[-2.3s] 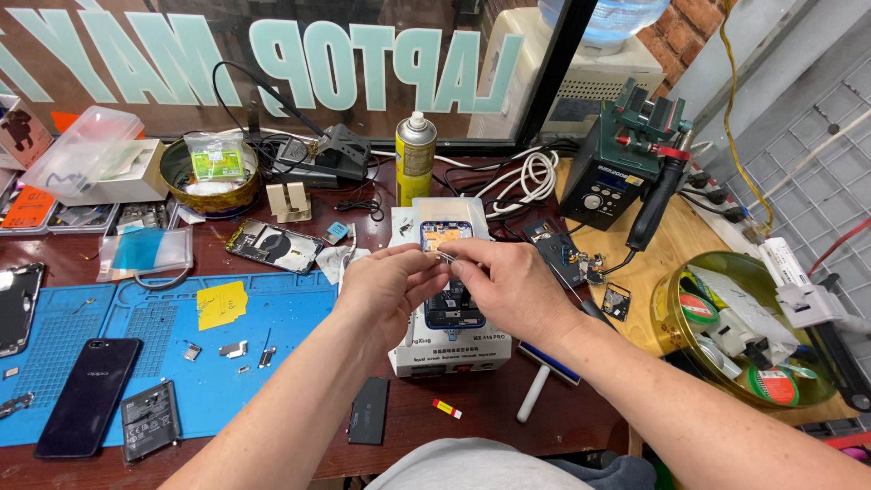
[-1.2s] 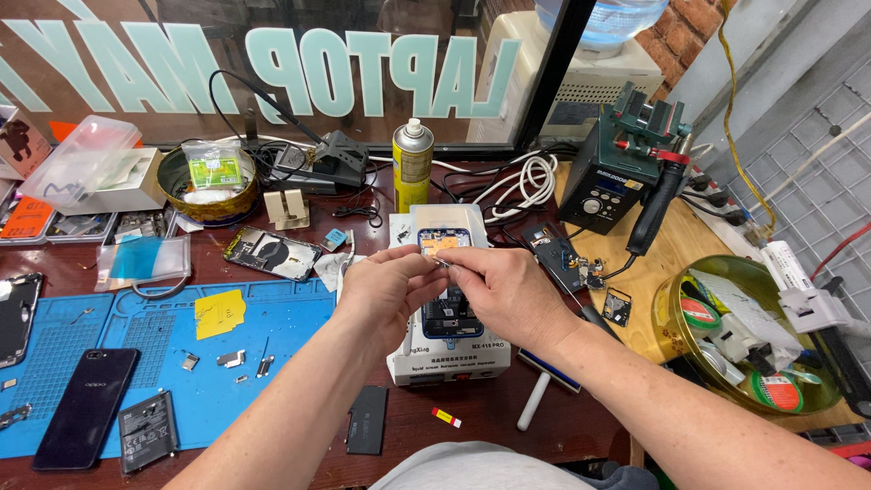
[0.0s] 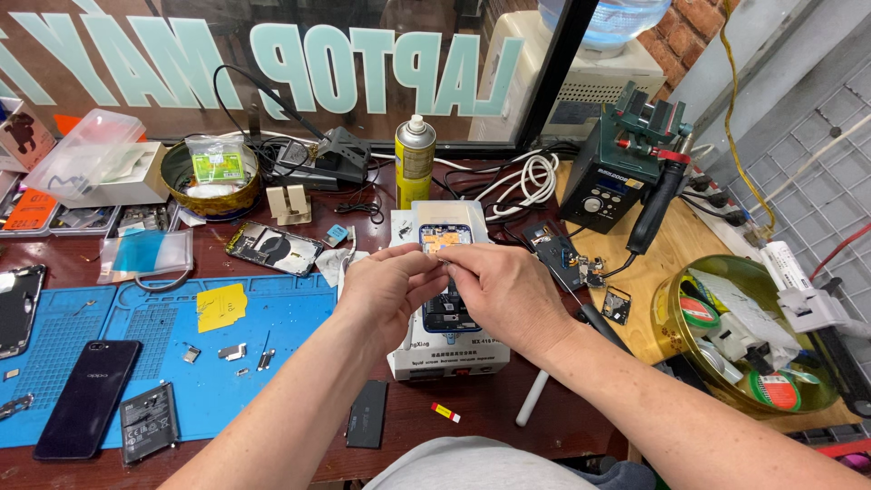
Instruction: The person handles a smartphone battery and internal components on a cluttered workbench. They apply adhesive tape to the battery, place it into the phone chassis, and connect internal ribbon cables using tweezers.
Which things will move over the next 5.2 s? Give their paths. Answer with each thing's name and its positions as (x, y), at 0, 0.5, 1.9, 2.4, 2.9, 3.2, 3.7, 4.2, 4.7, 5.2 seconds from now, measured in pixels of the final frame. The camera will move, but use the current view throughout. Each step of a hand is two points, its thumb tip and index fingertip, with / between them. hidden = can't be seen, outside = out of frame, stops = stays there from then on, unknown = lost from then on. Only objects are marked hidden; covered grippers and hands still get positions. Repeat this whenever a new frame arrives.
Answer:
curved metal tweezers: (470, 253) (485, 248) (488, 251) (475, 247) (478, 249) (481, 251) (450, 259) (440, 265) stops
small flex ribbon cable: (435, 257) (436, 255) (448, 278) (438, 260) (439, 258) (437, 261) (432, 266) stops
left hand: (429, 258)/(420, 246) (416, 259)/(414, 246) (445, 283)/(450, 282) (424, 259)/(423, 260) (435, 262)/(436, 259) (424, 258)/(412, 239) (418, 261)/(403, 243) stops
right hand: (453, 267)/(439, 256) (461, 256)/(477, 265) (457, 270)/(458, 269) (460, 253)/(448, 247) (452, 264)/(453, 255) (452, 270)/(454, 255) (456, 272)/(445, 248) (450, 270)/(432, 254) stops

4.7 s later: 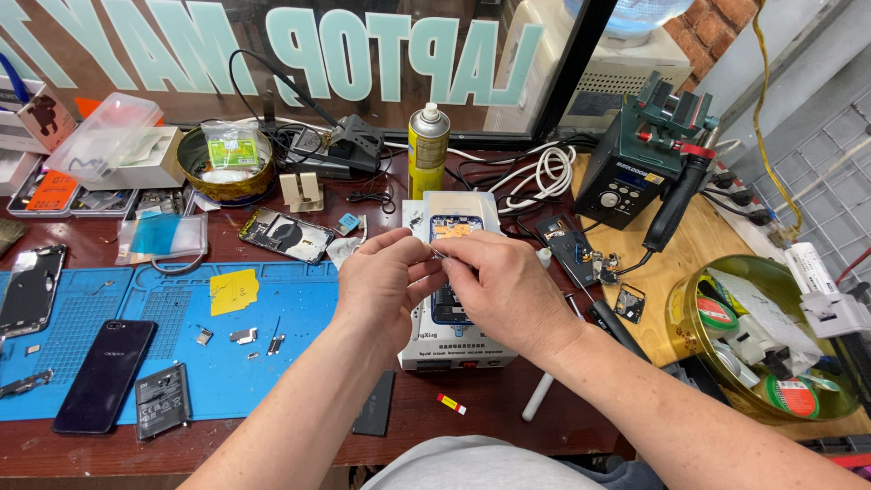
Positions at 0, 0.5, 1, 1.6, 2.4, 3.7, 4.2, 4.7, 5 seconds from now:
curved metal tweezers: (441, 255) (443, 258) (445, 262) (451, 250) (366, 310) hidden (411, 294) stops
small flex ribbon cable: (433, 252) (434, 255) (435, 258) (412, 259) (220, 280) (387, 236) (384, 232) (273, 271) (242, 284)
left hand: (424, 247)/(407, 231) (423, 246)/(408, 234) (424, 250)/(409, 237) (394, 252)/(377, 234) (205, 280)/(195, 280) (366, 225)/(363, 207) (370, 232)/(377, 233) (268, 275)/(268, 275) (250, 295)/(249, 287)
right hand: (452, 261)/(434, 244) (451, 265)/(436, 249) (454, 267)/(436, 252) (453, 260)/(445, 243) (349, 282)/(357, 285) (406, 232)/(399, 244) (385, 233)/(383, 240) (358, 305)/(358, 305) (352, 305)/(361, 298)

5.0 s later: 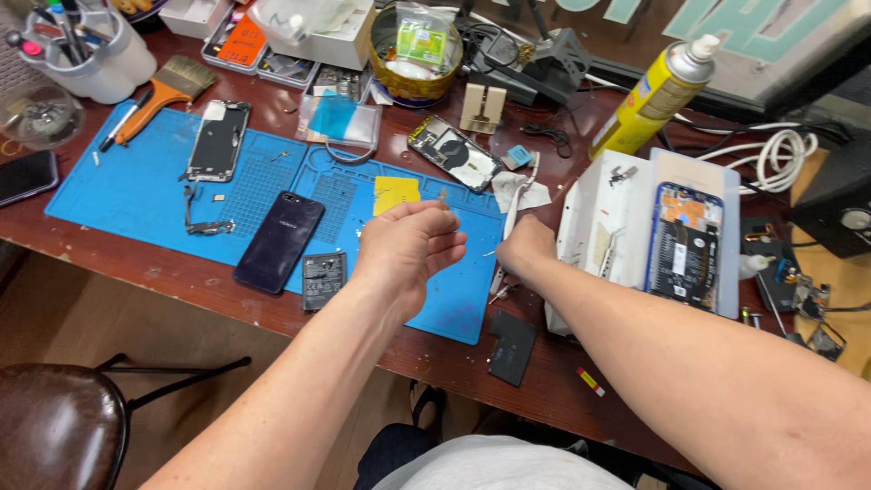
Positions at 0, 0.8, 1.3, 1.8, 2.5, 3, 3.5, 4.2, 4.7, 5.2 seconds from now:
curved metal tweezers: (607, 253) (700, 260) (759, 265) (732, 217) (691, 235) stops
small flex ribbon cable: (442, 200) (495, 178) (628, 199) (644, 220) (651, 221) (657, 220) stops
left hand: (451, 215)/(444, 205) (492, 188)/(488, 177) (627, 214)/(617, 205) (642, 223)/(636, 217) (642, 227)/(640, 223) (646, 227)/(642, 222) (650, 226)/(647, 222) stops
right hand: (504, 249)/(513, 244) (515, 200)/(528, 191) (774, 236)/(758, 219) (742, 231)/(732, 207) (706, 246)/(697, 228) (700, 247)/(695, 227) (701, 246)/(695, 226) (702, 246)/(693, 229) (702, 246)/(696, 229) (708, 249)/(699, 233)

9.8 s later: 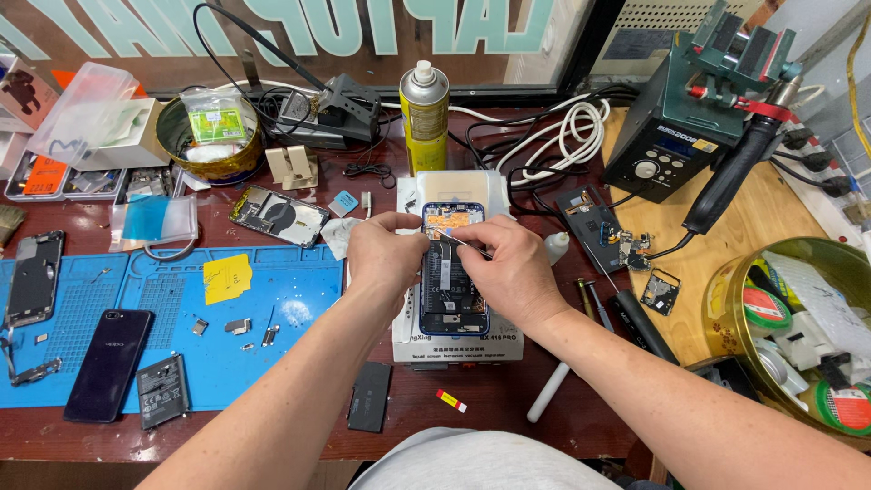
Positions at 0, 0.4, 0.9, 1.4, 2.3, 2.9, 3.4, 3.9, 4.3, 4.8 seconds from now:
curved metal tweezers: (461, 242) (460, 242) (461, 242) (461, 242) (460, 243) (460, 244) (462, 245) (463, 245) (460, 248) (440, 244)

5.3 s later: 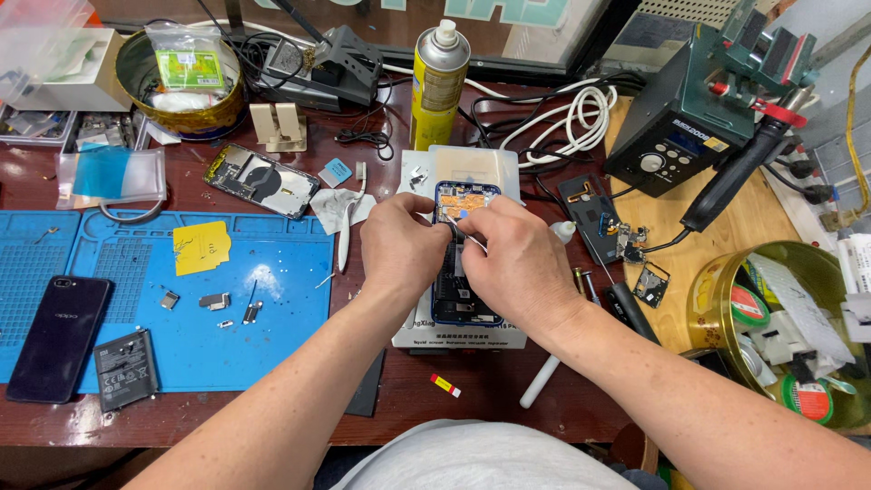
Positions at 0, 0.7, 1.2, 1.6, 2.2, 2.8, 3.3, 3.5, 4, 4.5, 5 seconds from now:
curved metal tweezers: (457, 227) (542, 189) (527, 191) (527, 199) (557, 219) (541, 200) (533, 207) (530, 208) (515, 208) (509, 207) (491, 207)
left hand: (441, 228)/(429, 207) (437, 255)/(425, 263) (441, 276)/(427, 267) (437, 266)/(432, 262) (419, 223)/(426, 219) (449, 209)/(451, 200) (457, 211)/(459, 208) (458, 212)/(458, 210) (455, 208)/(456, 207) (454, 210)/(456, 208) (457, 202)/(453, 203)
right hand: (471, 241)/(466, 229) (510, 209)/(510, 206) (502, 226)/(507, 219) (502, 222)/(505, 216) (532, 244)/(531, 244) (553, 204)/(545, 212) (524, 214)/(516, 195) (523, 216)/(515, 199) (515, 214)/(501, 201) stops

